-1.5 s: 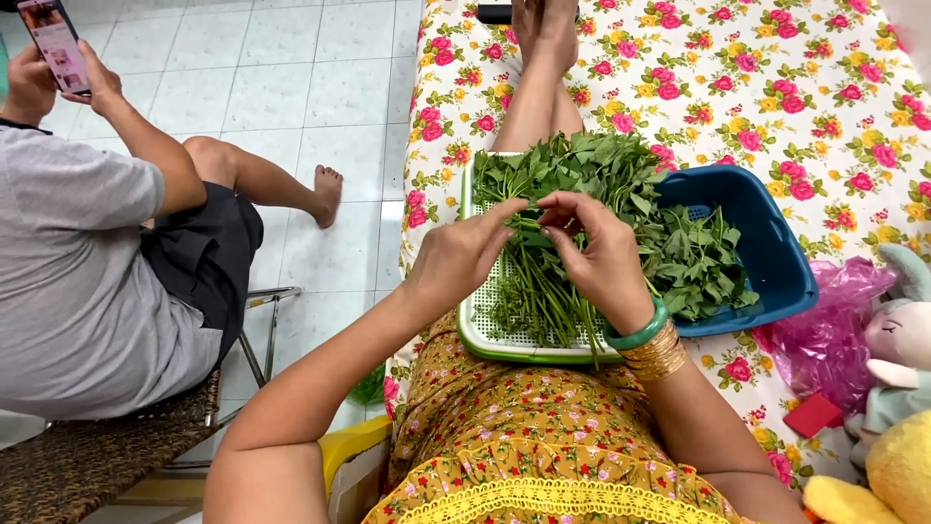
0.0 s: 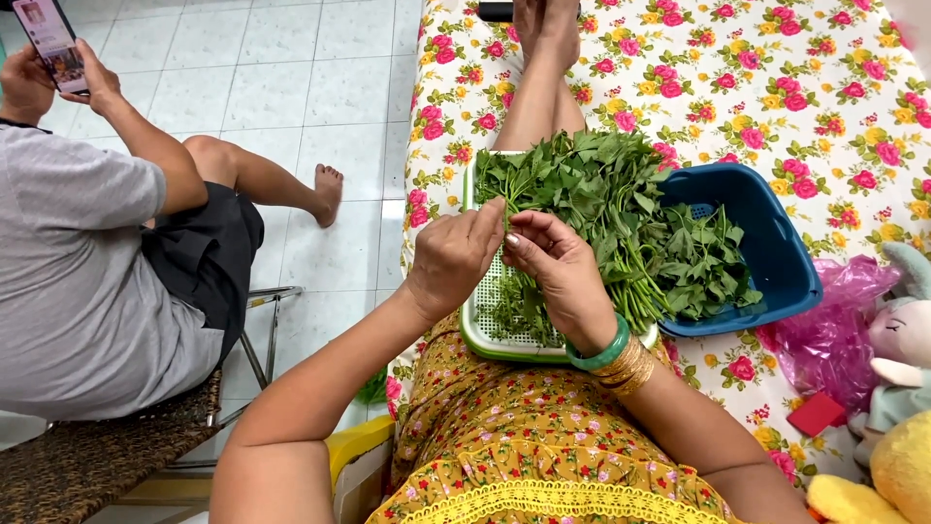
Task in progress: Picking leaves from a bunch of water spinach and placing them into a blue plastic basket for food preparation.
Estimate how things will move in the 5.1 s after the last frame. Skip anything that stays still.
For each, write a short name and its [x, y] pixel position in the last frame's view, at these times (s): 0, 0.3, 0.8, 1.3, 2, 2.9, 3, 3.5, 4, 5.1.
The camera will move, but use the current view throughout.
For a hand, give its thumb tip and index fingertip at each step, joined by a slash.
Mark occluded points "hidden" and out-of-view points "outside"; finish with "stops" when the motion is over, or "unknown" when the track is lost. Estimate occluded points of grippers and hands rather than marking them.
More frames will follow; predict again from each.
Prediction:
water spinach sprig: [506, 226] [512, 223] [523, 219] [534, 224] [562, 222] [550, 216] [547, 222] [527, 240] [522, 235] [528, 227]
left hand: [494, 216]/[502, 203] [499, 221]/[507, 206] [512, 230]/[517, 217] [525, 239]/[532, 231] [524, 292]/[527, 284] [487, 290]/[490, 293] [488, 304]/[487, 304] [510, 249]/[519, 223] [510, 239]/[514, 232] [528, 243]/[521, 247]
right hand: [509, 238]/[511, 218] [513, 232]/[516, 210] [523, 227]/[517, 199] [548, 204]/[540, 196] [604, 172]/[589, 169] [585, 199]/[575, 171] [577, 206]/[571, 176] [537, 238]/[539, 187] [528, 242]/[529, 190] [535, 227]/[534, 201]

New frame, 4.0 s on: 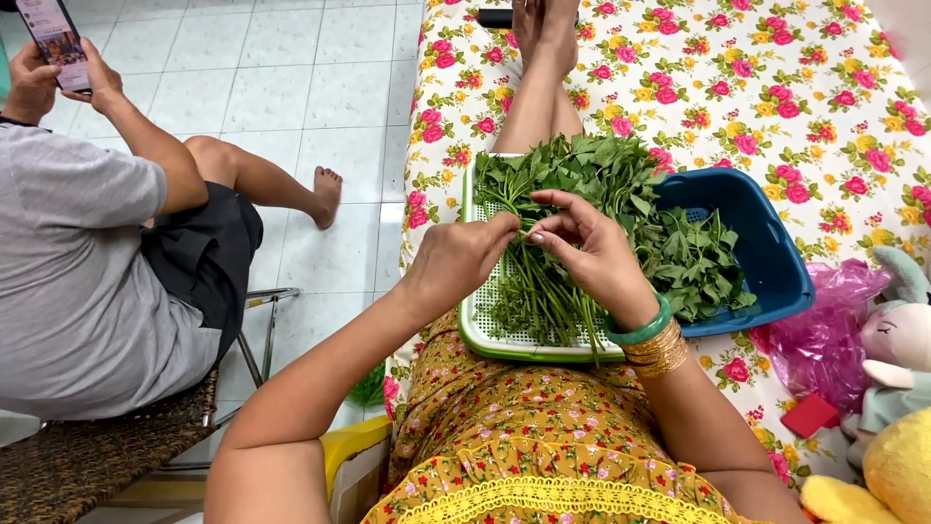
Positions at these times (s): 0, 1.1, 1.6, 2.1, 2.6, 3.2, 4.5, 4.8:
water spinach sprig: [524, 233] [530, 225] [546, 225] [564, 221] [619, 191] [533, 249] [517, 245] [520, 242]
left hand: [512, 237]/[516, 230] [530, 241]/[523, 245] [527, 249]/[518, 258] [522, 267]/[518, 269] [486, 291]/[490, 295] [517, 262]/[524, 249] [513, 238]/[514, 238] [519, 237]/[514, 241]
right hand: [531, 239]/[532, 189] [537, 225]/[536, 200] [574, 204]/[563, 197] [625, 181]/[615, 169] [680, 158]/[674, 147] [537, 257]/[531, 210] [522, 253]/[517, 243] [526, 238]/[518, 231]

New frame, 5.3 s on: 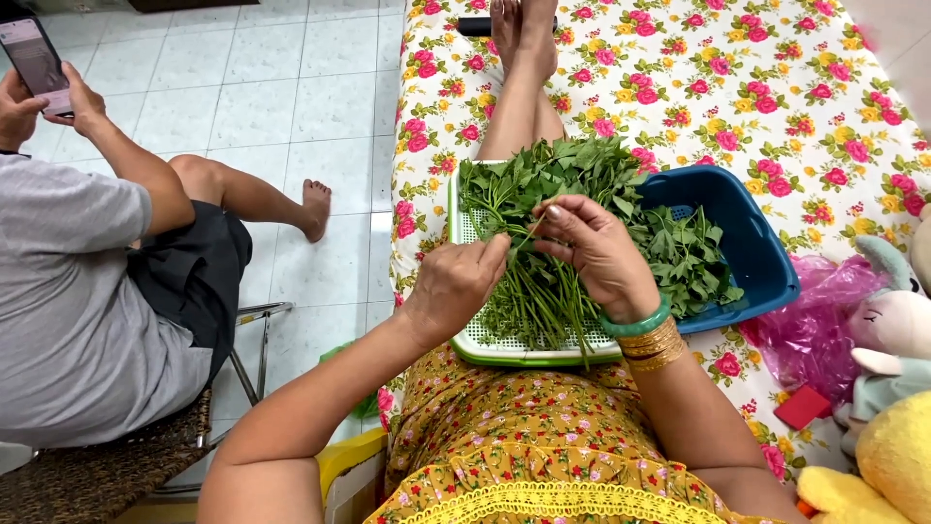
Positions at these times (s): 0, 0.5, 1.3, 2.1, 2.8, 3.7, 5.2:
water spinach sprig: [524, 237] [560, 221] hidden hidden hidden hidden hidden
water spinach sprig: hidden hidden hidden [554, 207] [589, 206] [522, 225] [494, 231]
left hand: [505, 252]/[498, 259] [498, 285]/[499, 287] [493, 293]/[478, 317] [472, 293]/[484, 288] [499, 260]/[514, 235] [488, 239]/[501, 231] [485, 224]/[493, 218]
right hand: [549, 208]/[545, 203] [596, 187]/[595, 179] [726, 201]/[757, 182] [566, 219]/[569, 217] [629, 177]/[625, 172] [511, 261]/[515, 254] [500, 229]/[496, 223]

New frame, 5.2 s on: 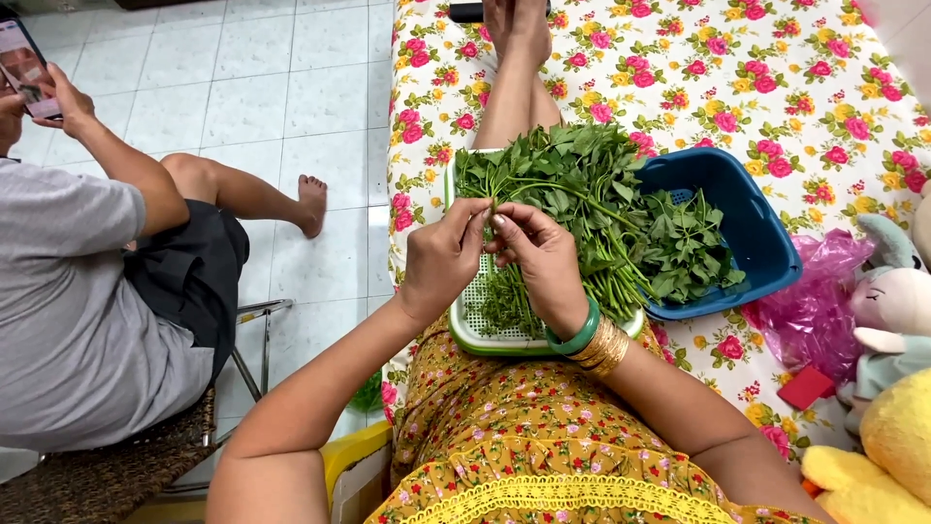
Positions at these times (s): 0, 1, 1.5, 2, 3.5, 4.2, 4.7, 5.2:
water spinach sprig: [492, 221] [514, 216] [540, 198] [585, 182] [508, 239] [501, 228] [494, 229] [501, 232]
left hand: [481, 214]/[489, 207] [498, 233]/[503, 225] [488, 247]/[491, 241] [464, 273]/[472, 277] [496, 250]/[498, 248] [489, 229]/[486, 233] [480, 222]/[487, 208] [488, 226]/[497, 214]
right hand: [497, 218]/[493, 212] [533, 197]/[526, 191] [597, 171]/[585, 168] [649, 150]/[634, 143] [520, 248]/[512, 208] [515, 235]/[510, 219] [501, 238]/[497, 222] [505, 232]/[502, 219]

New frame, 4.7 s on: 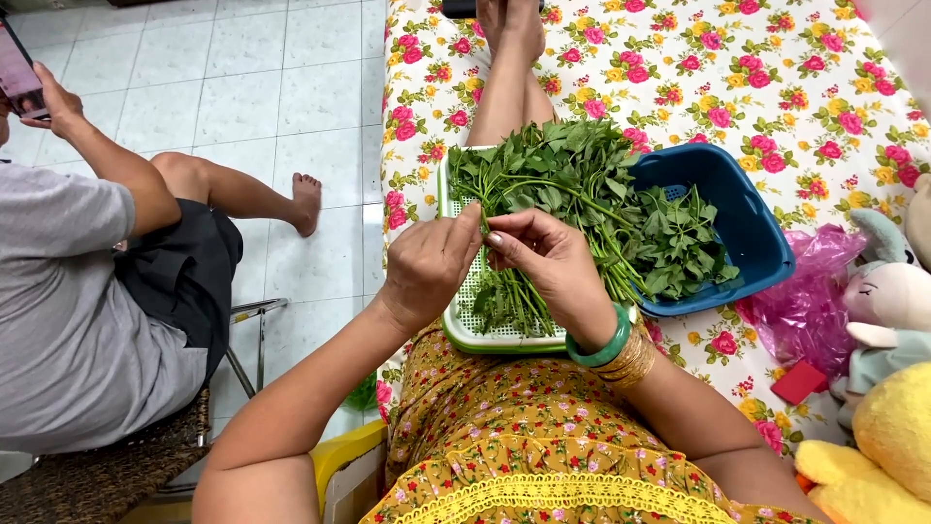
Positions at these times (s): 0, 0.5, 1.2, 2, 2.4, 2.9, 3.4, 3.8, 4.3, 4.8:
water spinach sprig: [484, 230] [492, 233] [505, 227] [524, 222] [534, 216] [583, 196] [577, 211] [515, 224] [506, 233] [498, 237]
left hand: [470, 223]/[477, 209] [478, 227]/[487, 214] [487, 233]/[500, 224] [514, 262]/[522, 256] [511, 288]/[518, 283] [490, 312]/[484, 326] [492, 286]/[469, 318] [484, 254]/[496, 234] [498, 240]/[504, 233] [487, 239]/[493, 229]
right hand: [491, 239]/[487, 222] [495, 233]/[492, 219] [509, 218]/[497, 205] [540, 195]/[527, 196] [559, 181]/[543, 181] [619, 157]/[604, 147] [599, 167]/[594, 155] [526, 223]/[524, 186] [505, 243]/[505, 200] [503, 238]/[501, 226]

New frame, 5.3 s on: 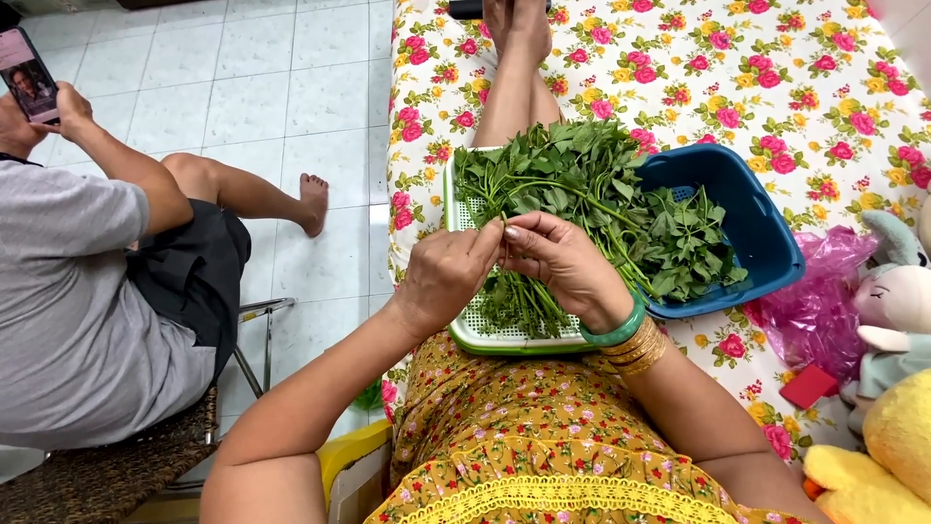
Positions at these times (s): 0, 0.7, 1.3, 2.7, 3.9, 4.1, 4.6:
water spinach sprig: [503, 236] [519, 232] [532, 219] hidden hidden hidden hidden
water spinach sprig: hidden hidden hidden [536, 181] [495, 240] [496, 245] [512, 253]
left hand: [501, 237]/[497, 236] [503, 248]/[514, 236] [504, 284]/[516, 282] [477, 304]/[483, 294] [487, 246]/[493, 235] [487, 245]/[486, 232] [495, 257]/[506, 251]
right hand: [505, 230]/[501, 223] [528, 218]/[516, 213] [553, 207]/[540, 206] [551, 177]/[549, 171] [525, 260]/[503, 244] [519, 263]/[500, 246] [539, 277]/[519, 253]

